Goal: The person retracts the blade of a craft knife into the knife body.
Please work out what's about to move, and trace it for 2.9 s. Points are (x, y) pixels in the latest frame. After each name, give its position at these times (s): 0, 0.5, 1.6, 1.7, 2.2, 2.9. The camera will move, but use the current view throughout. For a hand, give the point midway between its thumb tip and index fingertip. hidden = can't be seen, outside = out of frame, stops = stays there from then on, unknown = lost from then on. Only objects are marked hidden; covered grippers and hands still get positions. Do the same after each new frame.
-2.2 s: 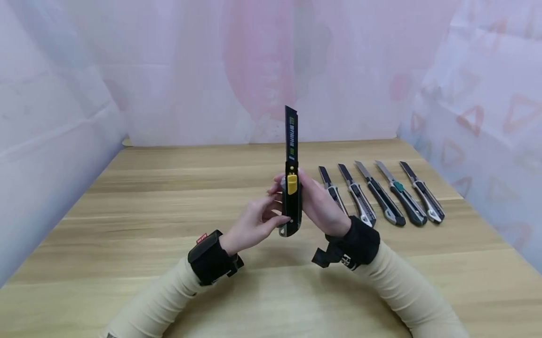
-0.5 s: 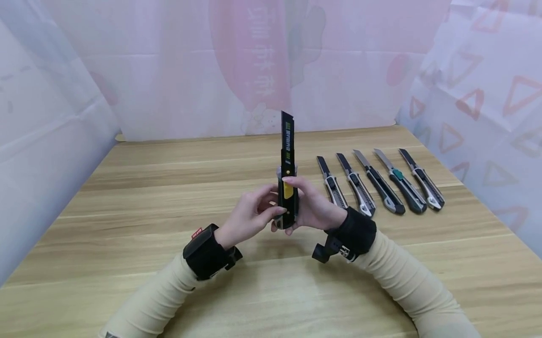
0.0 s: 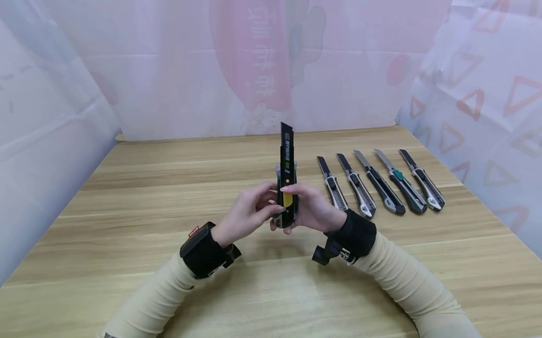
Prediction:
left hand: (278, 199) (276, 199) (272, 195) (270, 194) (269, 187) unknown

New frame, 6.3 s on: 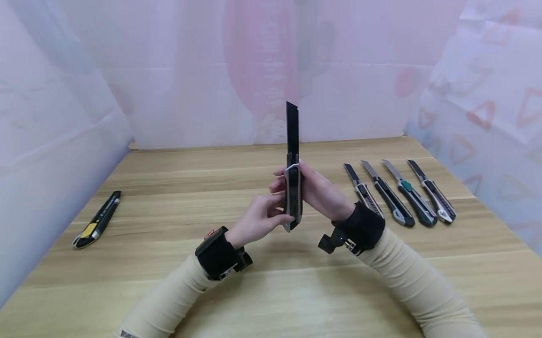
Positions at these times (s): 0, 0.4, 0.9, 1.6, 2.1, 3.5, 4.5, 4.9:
silver and black craft knife: (293, 189) (298, 194) (298, 194) (295, 195) (291, 191) (289, 191) (281, 182) (283, 182)
left hand: (289, 210) (293, 215) (291, 216) (289, 213) (285, 210) (284, 210) (279, 202) (283, 205)
right hand: (279, 169) (282, 177) (280, 182) (276, 189) (273, 194) (272, 204) (271, 192) (269, 191)

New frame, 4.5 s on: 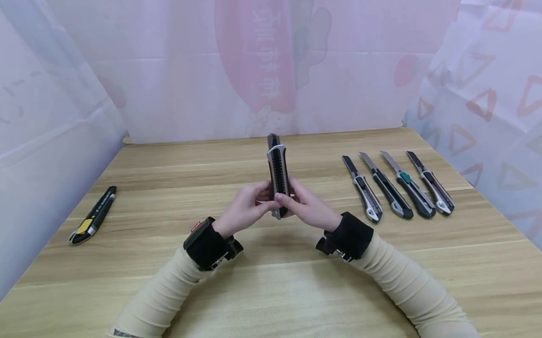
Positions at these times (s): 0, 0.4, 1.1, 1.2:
right hand: (268, 187) (266, 186) (264, 200) (262, 202)

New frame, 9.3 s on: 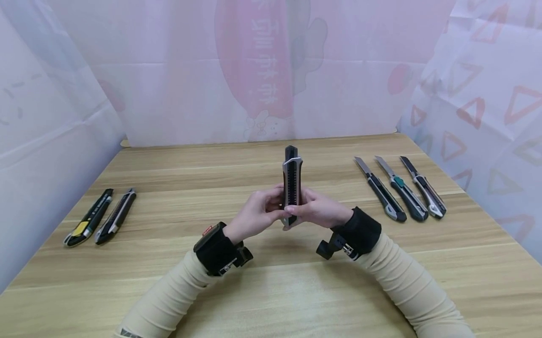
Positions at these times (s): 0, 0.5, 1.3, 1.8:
right hand: (274, 198) (271, 194) (275, 184) unknown

